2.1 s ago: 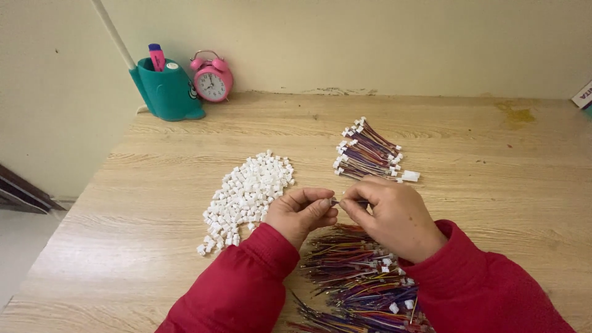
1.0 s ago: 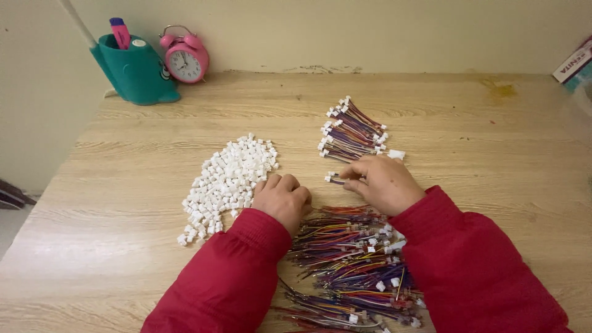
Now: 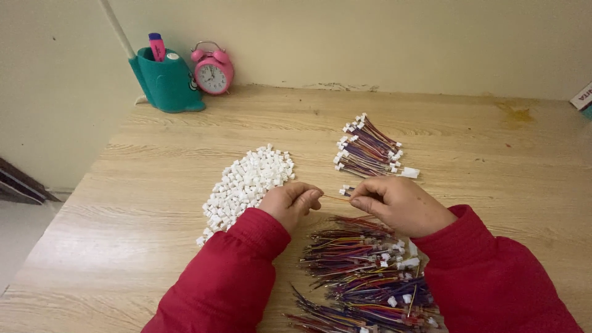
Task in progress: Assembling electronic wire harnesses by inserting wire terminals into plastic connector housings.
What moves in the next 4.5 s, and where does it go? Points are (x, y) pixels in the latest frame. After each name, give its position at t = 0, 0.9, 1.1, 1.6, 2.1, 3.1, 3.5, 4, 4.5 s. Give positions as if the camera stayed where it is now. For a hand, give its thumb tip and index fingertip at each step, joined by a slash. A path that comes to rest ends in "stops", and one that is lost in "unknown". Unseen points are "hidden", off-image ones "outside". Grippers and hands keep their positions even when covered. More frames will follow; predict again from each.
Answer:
white connector housing: hidden hidden hidden hidden (315, 189) (325, 195) (327, 197) stops
left hand: (317, 193)/(321, 195) (283, 173)/(284, 166) (280, 171)/(281, 165) (290, 177)/(288, 177) (311, 190)/(319, 181) (317, 191)/(324, 188) (320, 192)/(327, 190) (323, 193)/(327, 191) (328, 195)/(329, 192)
right hand: (355, 199)/(351, 204) (350, 196)/(348, 199) (352, 198)/(349, 199) (352, 192)/(350, 197) (352, 195)/(347, 198) (343, 198)/(343, 203) stops

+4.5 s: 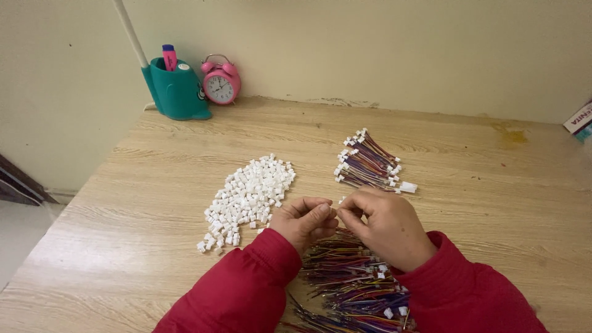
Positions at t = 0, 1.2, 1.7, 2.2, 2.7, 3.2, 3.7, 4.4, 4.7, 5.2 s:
yellow-orange wire lead: (337, 211) (357, 202) (357, 202) (357, 202) hidden hidden hidden hidden hidden hidden
white connector housing: (330, 210) (346, 200) (346, 200) (346, 200) hidden hidden hidden hidden hidden hidden
red wire lead: hidden hidden hidden (347, 227) (342, 215) (343, 207) (338, 212) stops
left hand: (328, 206)/(329, 203) (324, 223)/(329, 214) (323, 222)/(328, 210) (328, 221)/(330, 209) (330, 215)/(333, 219) (288, 183)/(292, 179) (279, 205)/(280, 201) (301, 209)/(302, 203) (325, 215)/(321, 204) (331, 221)/(324, 207)
right hand: (342, 208)/(342, 215) (362, 232)/(363, 228) (360, 229)/(364, 228) (361, 221)/(367, 226) (352, 214)/(351, 221) (350, 210)/(351, 212) (349, 215)/(346, 219) stops

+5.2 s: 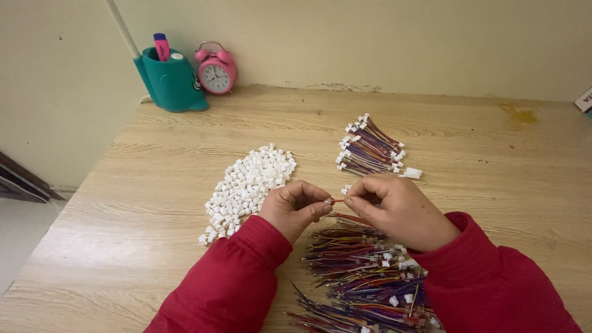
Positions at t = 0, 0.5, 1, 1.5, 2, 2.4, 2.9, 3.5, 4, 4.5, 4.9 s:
red wire lead: (339, 201) (339, 202) (341, 204) (343, 204) (342, 203) (342, 202) (342, 203) (340, 203) (356, 185) (358, 190) hidden
white connector housing: (328, 201) (330, 201) (330, 203) (331, 203) (328, 201) (329, 201) (331, 202) (334, 202) (344, 185) (348, 187) (347, 189)
left hand: (333, 210)/(326, 196) (333, 210)/(326, 198) (330, 208)/(326, 198) (330, 208)/(328, 198) (326, 203)/(326, 196) (326, 205)/(325, 197) (328, 206)/(327, 199) (332, 206)/(331, 197) (322, 204)/(325, 189) (335, 214)/(330, 209) (328, 208)/(322, 205)
right hand: (350, 200)/(347, 206) (351, 201)/(349, 206) (349, 202)/(352, 210) (353, 201)/(358, 210) (353, 203)/(356, 213) (355, 202)/(357, 210) (353, 200)/(356, 210) (348, 201)/(349, 209) (362, 187)/(359, 185) (360, 194)/(360, 194) (355, 189)/(350, 188)

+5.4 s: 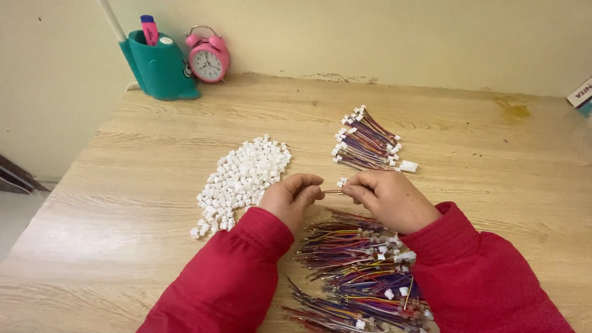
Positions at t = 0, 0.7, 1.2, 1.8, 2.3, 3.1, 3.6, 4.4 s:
white connector housing: hidden hidden hidden hidden (318, 191) (322, 194) (322, 195) (332, 184)
left hand: (319, 190)/(323, 185) (272, 171)/(272, 162) (280, 193)/(278, 188) (289, 210)/(283, 210) (315, 192)/(321, 185) (318, 192)/(324, 185) (320, 194)/(325, 187) (319, 193)/(316, 175)

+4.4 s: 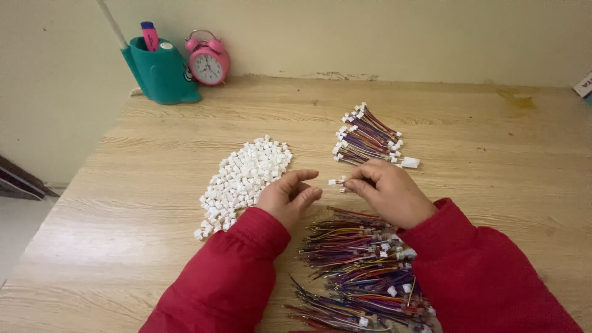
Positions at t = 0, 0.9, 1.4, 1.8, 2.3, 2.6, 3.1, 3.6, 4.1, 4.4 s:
reddish-brown wire lead: hidden hidden (333, 197) (334, 195) (333, 187) (331, 190) (331, 192) (330, 191) (331, 184) (331, 183)
left hand: (320, 192)/(316, 174) (329, 206)/(322, 203) (326, 191)/(323, 189) (330, 202)/(329, 196) (302, 188)/(303, 171) (269, 198)/(270, 191) (272, 196)/(273, 189) (291, 180)/(289, 177) (314, 175)/(321, 174) (315, 177)/(322, 176)
right hand: (349, 182)/(348, 185) (353, 184)/(352, 181) (342, 193)/(340, 199) (341, 190)/(340, 197) (342, 190)/(342, 189) (343, 193)/(342, 195) (342, 191)/(340, 196) (342, 191)/(338, 195) (341, 187)/(336, 190) (342, 186)/(337, 188)

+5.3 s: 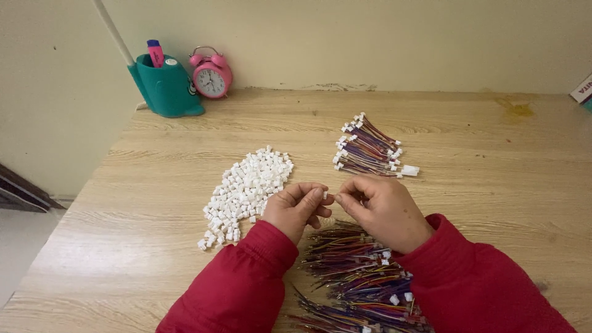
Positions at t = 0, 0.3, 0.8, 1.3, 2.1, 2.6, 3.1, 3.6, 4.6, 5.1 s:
reddish-brown wire lead: (333, 195) (334, 195) (334, 196) (356, 188) hidden hidden hidden hidden hidden hidden
white connector housing: (325, 194) (326, 196) (327, 195) (346, 186) (346, 187) hidden hidden hidden hidden hidden
dark wire lead: hidden hidden hidden hidden (337, 213) (337, 207) (339, 196) (334, 202) stops
left hand: (322, 191)/(325, 189) (324, 191)/(328, 191) (325, 191)/(327, 189) (339, 221)/(338, 213) (332, 213)/(324, 212) (334, 208)/(332, 204) (227, 174)/(229, 176) (248, 222)/(258, 219) (249, 224)/(263, 215) (262, 226)/(275, 221)
right hand: (341, 197)/(339, 200) (341, 196)/(340, 200) (341, 197)/(338, 201) (364, 190)/(361, 188) (344, 215)/(344, 219) (344, 206)/(346, 212) (344, 197)/(345, 204) (342, 203)/(341, 209) stops

